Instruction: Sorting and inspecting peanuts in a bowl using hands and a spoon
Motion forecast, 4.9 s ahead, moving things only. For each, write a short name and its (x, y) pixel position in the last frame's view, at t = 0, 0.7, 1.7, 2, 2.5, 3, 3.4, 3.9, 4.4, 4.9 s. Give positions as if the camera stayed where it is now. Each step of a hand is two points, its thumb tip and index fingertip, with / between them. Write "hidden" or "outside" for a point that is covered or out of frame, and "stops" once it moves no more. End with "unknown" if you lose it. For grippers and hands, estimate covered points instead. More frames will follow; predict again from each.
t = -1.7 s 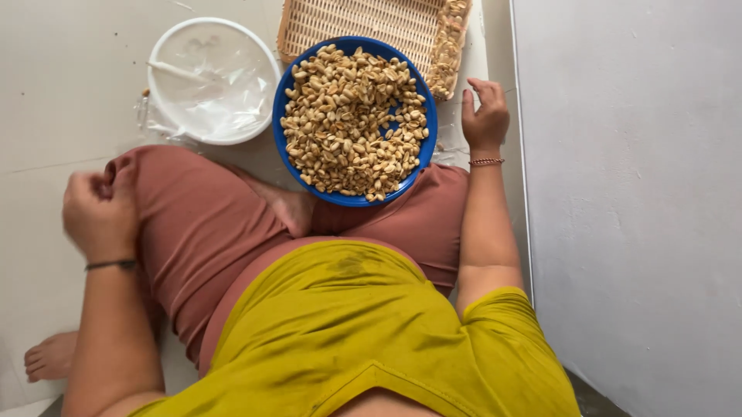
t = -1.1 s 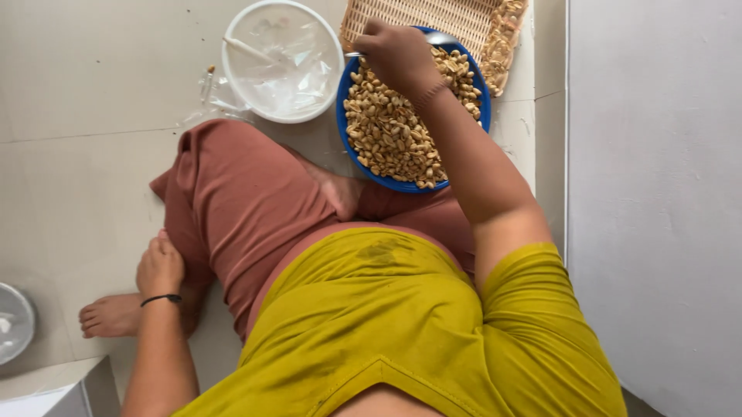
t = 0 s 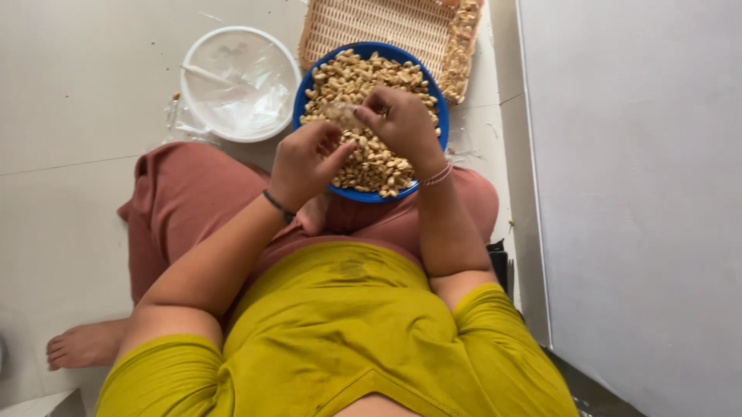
metal spoon: hidden (406, 124) (409, 127) (401, 130) (431, 109) (461, 89) (443, 83) (461, 103) (442, 116) (441, 117)
small clear plastic bag: (341, 115) (354, 122) (368, 119) (369, 122) (357, 127) (343, 130) (327, 125) (324, 128) (331, 132) (347, 136)
left hand: (354, 145)/(339, 136) (347, 125)/(346, 137) (366, 123)/(370, 91) (367, 114)/(366, 111) (385, 124)/(355, 125) (369, 127)/(344, 126) (356, 120)/(330, 120) (352, 126)/(325, 123) (355, 130)/(330, 129) (368, 139)/(344, 135)
right hand: (356, 112)/(364, 113) (374, 124)/(367, 131) (369, 118)/(366, 111) (368, 124)/(372, 117) (393, 110)/(388, 102) (495, 71)/(458, 74) (442, 77)/(426, 84) (467, 84)/(456, 112) (452, 95)/(435, 114) (463, 91)/(438, 113)

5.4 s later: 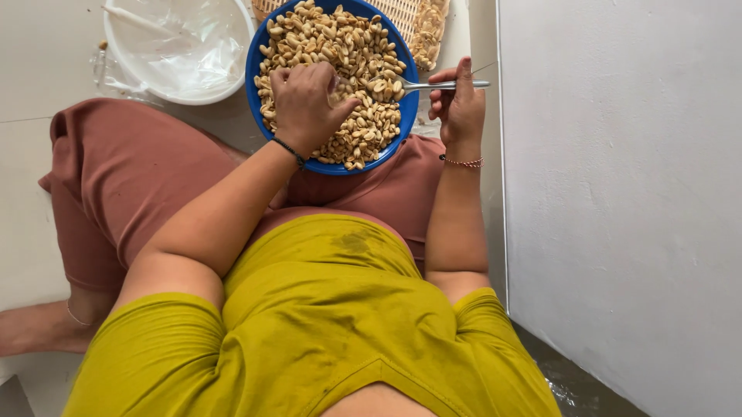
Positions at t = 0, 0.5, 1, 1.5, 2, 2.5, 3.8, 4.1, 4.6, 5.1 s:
metal spoon: (429, 86) (404, 96) (381, 105) (375, 110) (432, 101) (411, 99) (386, 88) (393, 80) (411, 79) (411, 84)
small clear plastic bag: (340, 90) (360, 98) (353, 109) (339, 110) (333, 108) (335, 110) (340, 107) stops
left hand: (361, 99)/(331, 91) (375, 110)/(351, 89) (368, 109)/(357, 93) (350, 116)/(341, 97) (351, 112)/(333, 97) (352, 117)/(334, 99) (351, 122)/(337, 94) (348, 115)/(331, 95) stops
right hand: (467, 60)/(432, 80) (411, 74)/(393, 92) (369, 94)/(376, 115) (372, 99)/(373, 120) (440, 83)/(428, 97) (423, 76)/(407, 95) (389, 61)/(374, 86) (395, 51)/(384, 78) (421, 49)/(404, 75) (423, 57)/(404, 81)

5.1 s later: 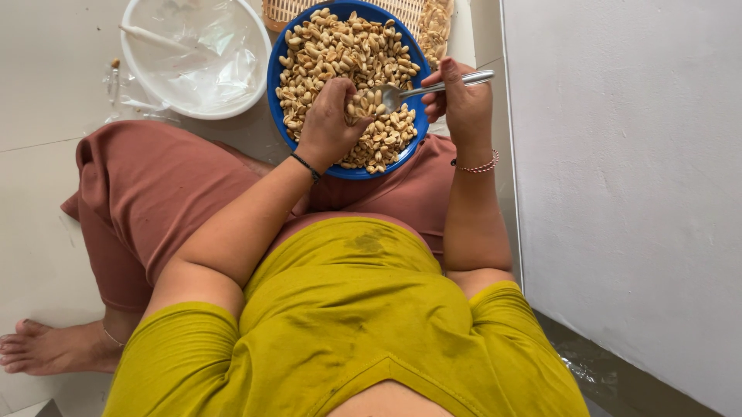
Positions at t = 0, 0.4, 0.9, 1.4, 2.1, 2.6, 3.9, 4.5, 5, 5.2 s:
metal spoon: (434, 88) (418, 104) (431, 109) (404, 107) (401, 114) (398, 111) (390, 111) (403, 108) (398, 108) (406, 103)
small clear plastic bag: (357, 108) (357, 107) (359, 106) (370, 118) (370, 131) (373, 123) (368, 126) (371, 122) stops
left hand: (371, 118)/(353, 98) (375, 120)/(365, 102) (366, 105)/(370, 88) (377, 121)/(379, 102) (364, 128)/(375, 119) (370, 112)/(373, 110) (365, 122)/(371, 116) (374, 115)/(373, 106) (367, 110)/(368, 107) (365, 120)/(369, 94)
right hand: (447, 62)/(425, 84) (427, 98)/(409, 101) (421, 100)/(409, 107) (383, 115)/(382, 112) (381, 125)/(381, 125) (383, 116)/(381, 117) (376, 126)/(374, 121) (377, 124)/(379, 118) (373, 125)/(376, 118) (382, 120)/(382, 112)

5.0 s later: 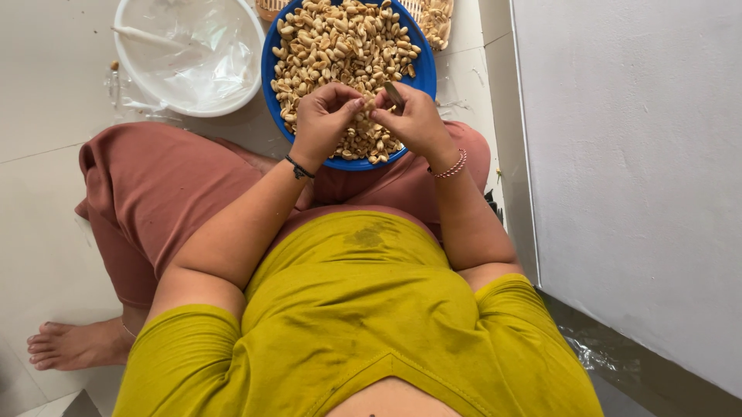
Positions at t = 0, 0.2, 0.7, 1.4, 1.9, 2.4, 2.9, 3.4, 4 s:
left hand: (362, 99)/(363, 95) (360, 109)/(362, 82) (363, 113)/(364, 94) (361, 99)/(357, 97) (373, 107)/(363, 96) (377, 106)/(376, 96) (367, 105)/(368, 97) (369, 113)/(370, 107) (361, 103)/(364, 95)
right hand: (370, 114)/(372, 107) (379, 108)/(378, 100) (378, 103)/(380, 105) (373, 109)/(374, 107) (376, 107)/(380, 108) (371, 115)/(370, 107) (368, 106)/(367, 115) (375, 102)/(374, 114) (380, 100)/(374, 106)

